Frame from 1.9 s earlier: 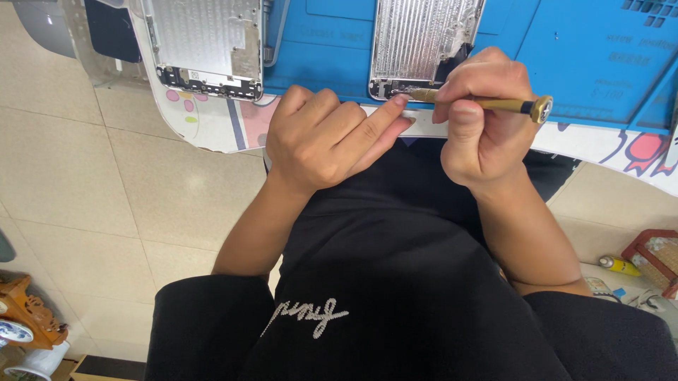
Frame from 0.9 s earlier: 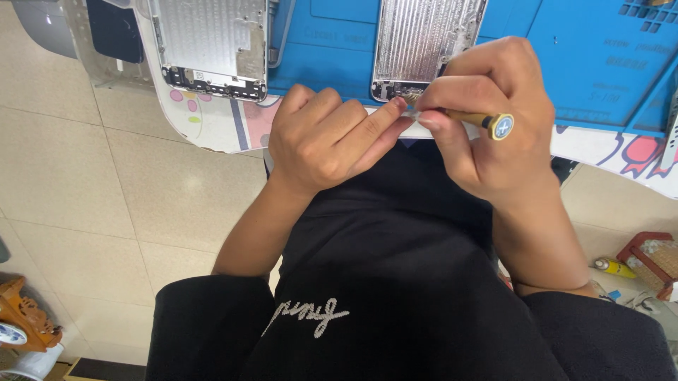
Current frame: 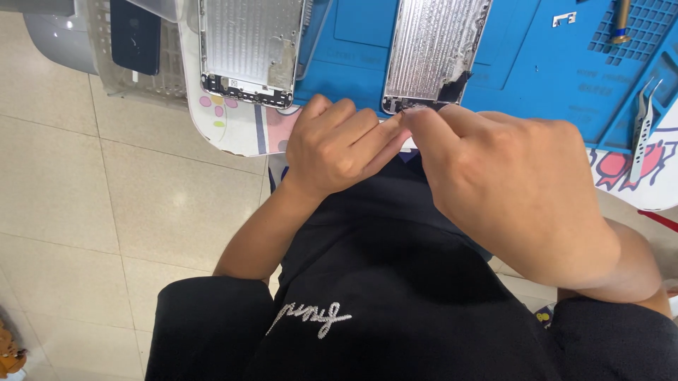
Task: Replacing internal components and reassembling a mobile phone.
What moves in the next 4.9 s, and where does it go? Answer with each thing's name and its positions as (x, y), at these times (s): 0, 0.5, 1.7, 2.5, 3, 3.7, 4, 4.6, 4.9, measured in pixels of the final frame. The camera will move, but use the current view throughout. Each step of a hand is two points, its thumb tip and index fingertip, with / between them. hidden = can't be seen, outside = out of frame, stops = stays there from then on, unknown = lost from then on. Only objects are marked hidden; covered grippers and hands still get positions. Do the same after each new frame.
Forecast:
gold precision screwdriver with black band: (419, 120) (416, 125) (592, 100) (644, 101) (641, 88) (630, 80) (631, 80) (622, 91) (607, 108)
left hand: (406, 123)/(400, 112) (405, 124)/(401, 114) (411, 117)/(410, 95) (399, 105)/(401, 87) (395, 104)/(402, 84) (391, 103)/(400, 85) (391, 105)/(399, 88) (391, 103)/(397, 85) (402, 108)/(402, 89)
right hand: (430, 138)/(430, 131) (420, 125)/(440, 133) (557, 90)/(580, 86) (652, 107)/(627, 87) (646, 83)/(609, 78) (632, 75)/(598, 74) (634, 75)/(597, 74) (629, 92)/(599, 81) (611, 117)/(593, 96)

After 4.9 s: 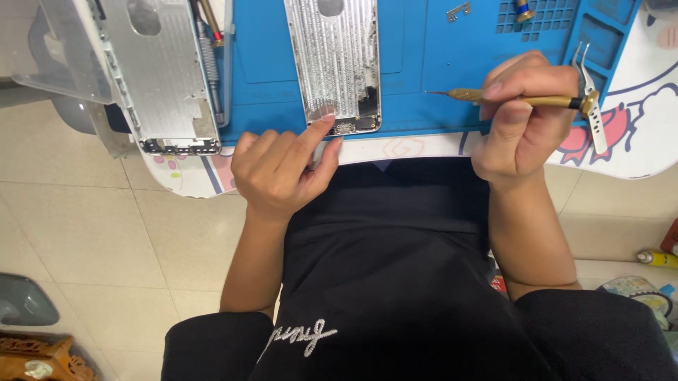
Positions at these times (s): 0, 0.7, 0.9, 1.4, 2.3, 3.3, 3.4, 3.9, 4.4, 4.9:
gold precision screwdriver with black band: (513, 98) (407, 126) (410, 121) (396, 124) (393, 127) stops
left hand: (335, 130)/(326, 116) (338, 144)/(320, 127) (344, 151)/(323, 137) (341, 149)/(327, 142) (337, 153)/(325, 150) stops
right hand: (511, 110)/(503, 87) (413, 134)/(403, 119) (414, 125)/(407, 113) (396, 134)/(390, 118) (389, 136)/(383, 123) stops

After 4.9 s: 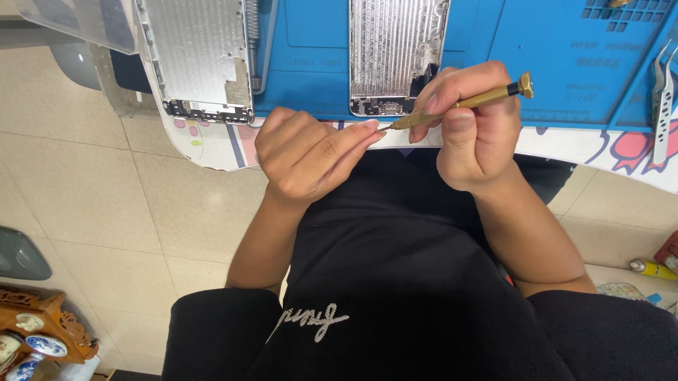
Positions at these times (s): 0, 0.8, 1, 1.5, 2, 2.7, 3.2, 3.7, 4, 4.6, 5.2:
gold precision screwdriver with black band: (457, 107) (462, 102) (459, 110) (446, 114) (432, 126) (377, 125) (401, 144) (376, 133) (398, 145) (492, 141) (584, 96)
left hand: (380, 133)/(370, 128) (355, 135)/(360, 126) (338, 123)/(360, 101) (353, 115)/(369, 100) (351, 113)/(367, 100) (348, 118)/(359, 101) (348, 118)/(359, 103) (346, 118)/(359, 101) (349, 120)/(365, 101) (347, 132)/(374, 115) (364, 105)/(381, 82)
right hand: (456, 117)/(442, 101) (461, 112)/(452, 93) (449, 119)/(443, 101) (432, 120)/(426, 107) (403, 125)/(408, 115) (387, 151)/(389, 134) (391, 156)/(391, 112) (386, 150)/(392, 144) (388, 165)/(403, 160) (504, 150)/(482, 140) (597, 110)/(569, 94)

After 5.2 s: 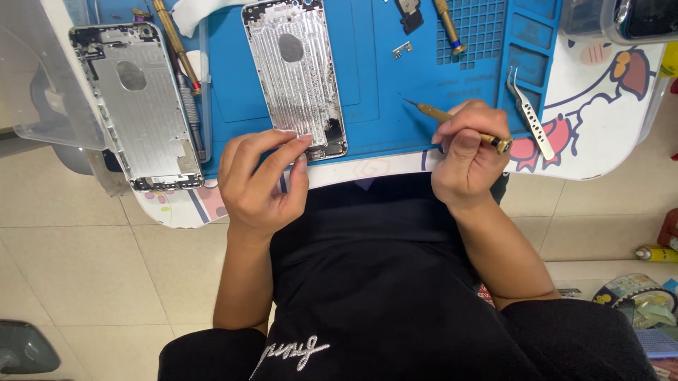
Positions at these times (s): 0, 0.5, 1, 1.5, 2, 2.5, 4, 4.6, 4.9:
gold precision screwdriver with black band: (458, 124) (454, 118) (455, 115) (443, 125) (420, 148) (407, 139) (382, 142) stops
left hand: (299, 156)/(304, 138) (299, 156)/(303, 139) (310, 174)/(300, 146) (312, 184)/(297, 164) (314, 198)/(300, 188) (334, 183)/(318, 168) (330, 160)/(316, 154) stops
right hand: (465, 134)/(452, 123) (458, 123)/(445, 119) (459, 116)/(448, 112) (461, 124)/(443, 117) (441, 145)/(425, 139) (420, 132)/(410, 129) (386, 137)/(381, 130) stops

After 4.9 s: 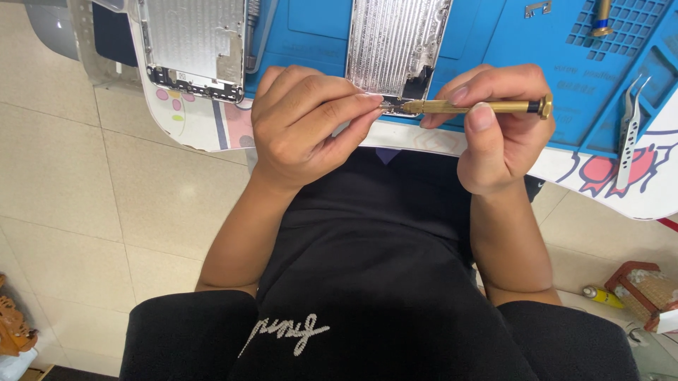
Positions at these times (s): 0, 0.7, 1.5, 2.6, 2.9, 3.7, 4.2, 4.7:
gold precision screwdriver with black band: (466, 107) (469, 114) (468, 115) (467, 116) (468, 115) (468, 115) (471, 116) (473, 119)
left hand: (383, 108)/(376, 104) (382, 114)/(373, 109) (383, 115)/(373, 112) (384, 116)/(375, 112) (385, 115)/(376, 110) (391, 122)/(378, 111) (387, 116)/(380, 111) (388, 116)/(381, 114)
right hand: (477, 102)/(471, 89) (480, 114)/(474, 97) (478, 115)/(472, 98) (476, 114)/(470, 100) (478, 113)/(471, 99) (475, 115)/(472, 98) (480, 115)/(476, 98) (479, 121)/(479, 104)

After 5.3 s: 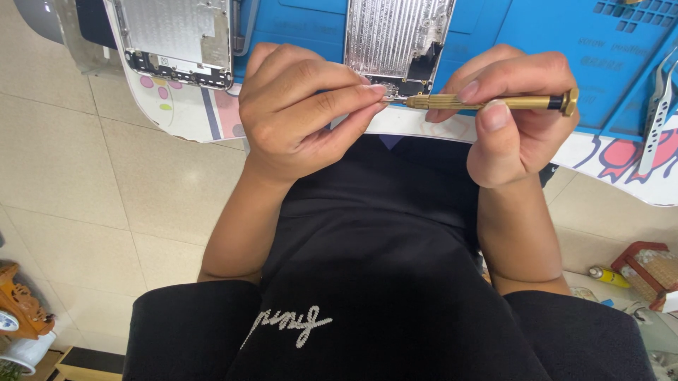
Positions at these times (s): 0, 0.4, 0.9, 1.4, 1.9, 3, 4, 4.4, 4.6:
gold precision screwdriver with black band: (480, 102) (480, 100) (481, 100) (485, 97) (481, 109) (443, 144) (424, 126) (413, 119) (418, 121)
left hand: (385, 98)/(377, 94) (384, 97)/(379, 93) (385, 98)/(377, 94) (389, 110)/(379, 89) (345, 89)/(378, 75) (365, 83)/(387, 68) stops
right hand: (492, 101)/(487, 83) (489, 101)/(487, 81) (489, 101)/(487, 81) (495, 98)/(489, 78) (472, 122)/(467, 91) (407, 150)/(424, 130) (413, 151)/(474, 160) (422, 147)/(439, 148) (419, 139)/(437, 133)

